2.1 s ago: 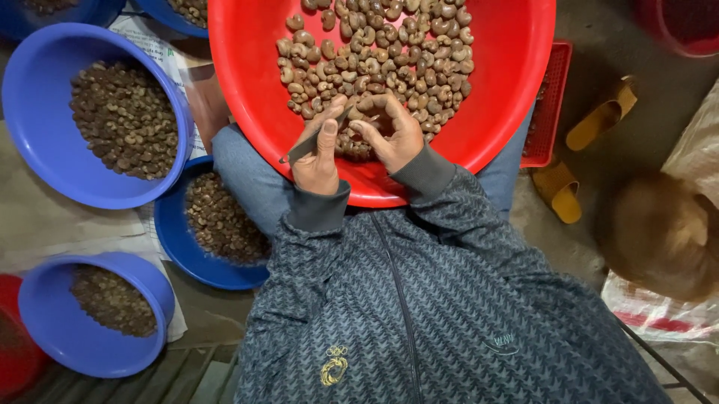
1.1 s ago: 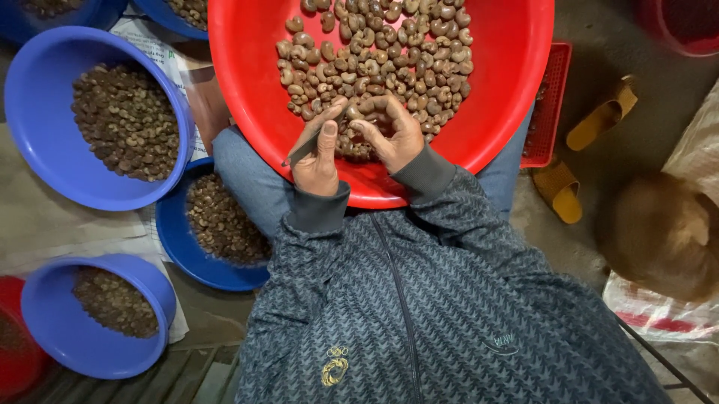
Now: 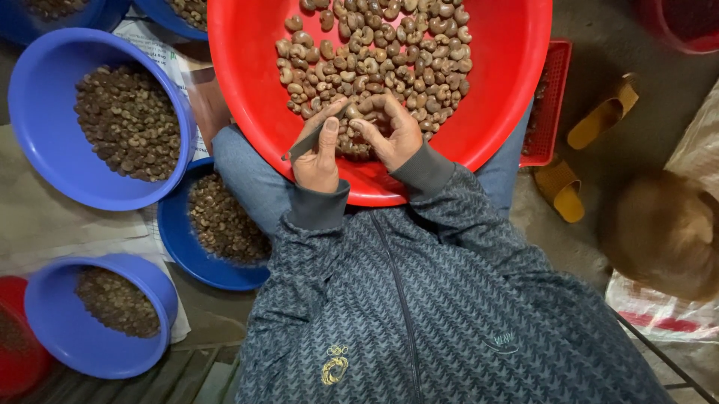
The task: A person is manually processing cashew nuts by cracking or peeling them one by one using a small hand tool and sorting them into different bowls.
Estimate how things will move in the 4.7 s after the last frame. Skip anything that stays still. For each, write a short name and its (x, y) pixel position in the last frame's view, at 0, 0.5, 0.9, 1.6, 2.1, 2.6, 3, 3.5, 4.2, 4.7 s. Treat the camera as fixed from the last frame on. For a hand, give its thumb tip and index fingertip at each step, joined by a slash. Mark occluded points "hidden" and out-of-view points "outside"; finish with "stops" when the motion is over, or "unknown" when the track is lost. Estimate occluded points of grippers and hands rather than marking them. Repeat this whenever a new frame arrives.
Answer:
small dark metal knife: (313, 137) (315, 136) (317, 135) (318, 134) (319, 136) (319, 136) (319, 136) (310, 137) (256, 125) (191, 97)
large red plastic basin: (380, 45) (380, 45) (380, 45) (380, 45) (380, 45) (380, 45) (380, 45) (380, 45) (380, 45) (350, 76)
brown cashew nut: (353, 111) (351, 111) (353, 111) (353, 110) (357, 108) (356, 106) (361, 110) (561, 63) hidden hidden
left hand: (336, 121)/(340, 106) (337, 121)/(341, 106) (338, 120)/(342, 105) (340, 119)/(344, 104) (342, 120)/(344, 104) (343, 126)/(347, 111) (339, 126)/(345, 110) (329, 130)/(334, 115) (278, 110)/(285, 95) (208, 82)/(210, 61)
right hand: (355, 121)/(361, 107) (354, 122)/(361, 108) (357, 121)/(362, 108) (359, 119)/(364, 107) (361, 117)/(366, 104) (362, 118)/(368, 103) (367, 116)/(369, 103) (565, 74)/(579, 66) (558, 89)/(570, 80) (492, 104)/(534, 36)

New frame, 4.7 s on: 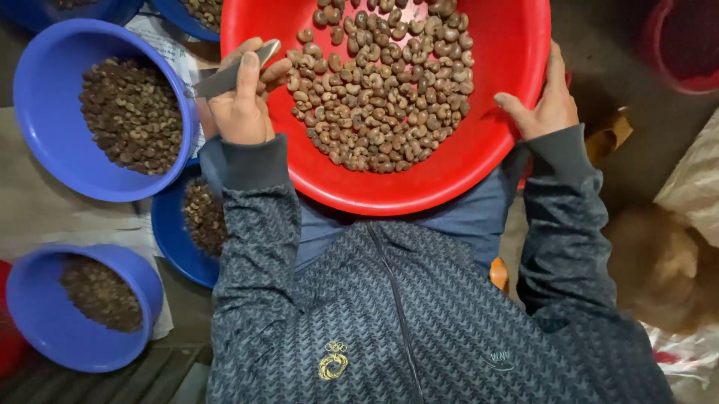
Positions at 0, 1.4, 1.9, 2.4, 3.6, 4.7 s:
small dark metal knife: (231, 75) (241, 76) (302, 100) (311, 101) (306, 117) (304, 118)
brown cashew nut: hidden hidden (355, 84) (364, 89) (351, 95) (377, 85)
left hand: (250, 62)/(252, 44) (265, 56)/(271, 44) (335, 91)/(342, 80) (339, 94)/(348, 80) (330, 106)/(335, 91) (327, 103)/(331, 91)
right hand: (505, 102)/(546, 39) (298, 100)/(300, 84) (356, 94)/(349, 57) (365, 104)/(358, 66) (349, 108)/(350, 67) (375, 98)/(370, 62)

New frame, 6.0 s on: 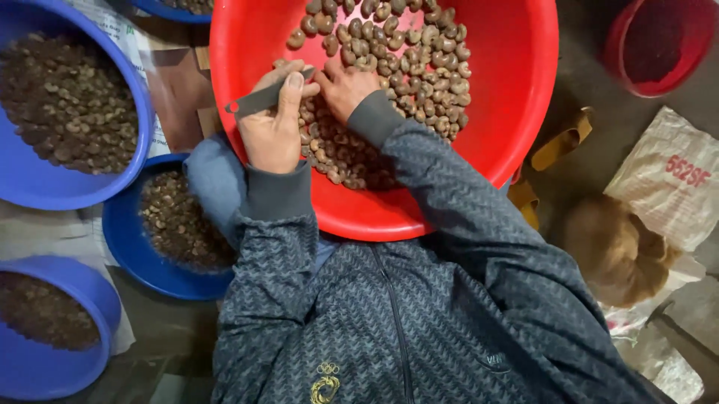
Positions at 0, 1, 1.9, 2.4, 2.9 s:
small dark metal knife: (267, 95) (291, 125) (281, 132) (309, 136) (286, 144)
brown cashew nut: hidden (332, 101) (341, 109) (352, 104) hidden
left hand: (297, 81)/(299, 68) (325, 112)/(330, 99) (297, 117)/(302, 104) (326, 120)/(330, 108) (313, 126)/(314, 116)
right hand: (327, 83)/(322, 69) (345, 109)/(337, 98) (343, 119)/(337, 100) (350, 117)/(346, 80) (477, 115)/(479, 88)

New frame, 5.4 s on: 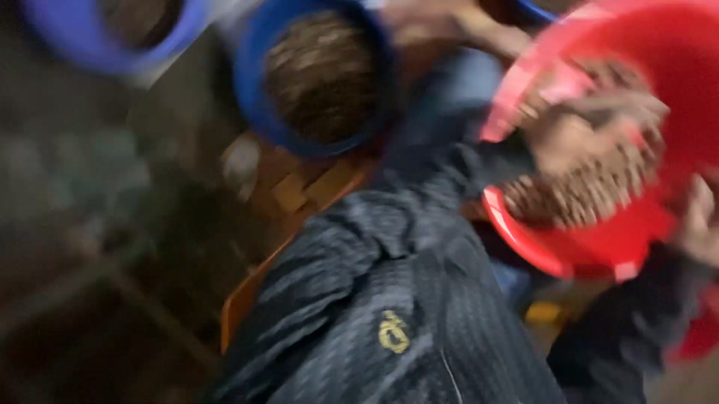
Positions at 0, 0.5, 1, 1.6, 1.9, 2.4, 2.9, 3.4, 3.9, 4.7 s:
small dark metal knife: (595, 112) (578, 70) (604, 71) (600, 120) (600, 120) (612, 123) (599, 129) (601, 82) (585, 80) (562, 58)
brown cashew nut: hidden hidden hidden (599, 155) (600, 154) (603, 155) (595, 158) (670, 299) hidden hidden
left hand: (586, 102)/(604, 87) (604, 83)/(618, 76) (632, 89)/(644, 81) (617, 149)/(628, 148) (618, 148)/(626, 144) (625, 148)/(637, 147) (614, 159)/(627, 154) (616, 109)/(624, 105) (604, 101)/(615, 99) (573, 87)/(581, 87)

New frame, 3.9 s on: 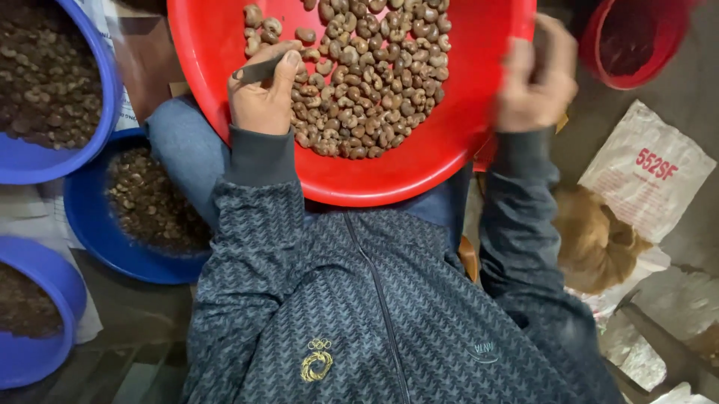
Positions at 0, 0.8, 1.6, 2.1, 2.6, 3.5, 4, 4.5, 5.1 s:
small dark metal knife: (263, 70) (240, 73) (258, 80) (262, 75) (258, 64) (257, 62) (245, 63) (251, 65) (255, 72)
left hand: (294, 58)/(296, 46) (279, 65)/(285, 54) (282, 70)/(285, 60) (280, 66)/(284, 51) (291, 56)/(296, 43) (287, 54)/(289, 42) (280, 55)/(283, 43) (282, 60)/(286, 48) (282, 61)/(285, 52)
right hand: (511, 50)/(526, 21) (319, 58)/(321, 44) (305, 70)/(299, 46) (305, 65)/(298, 38) (325, 66)/(321, 35) (483, 56)/(495, 21) (535, 55)/(558, 34) (318, 17)/outside (311, 26)/(311, 16)

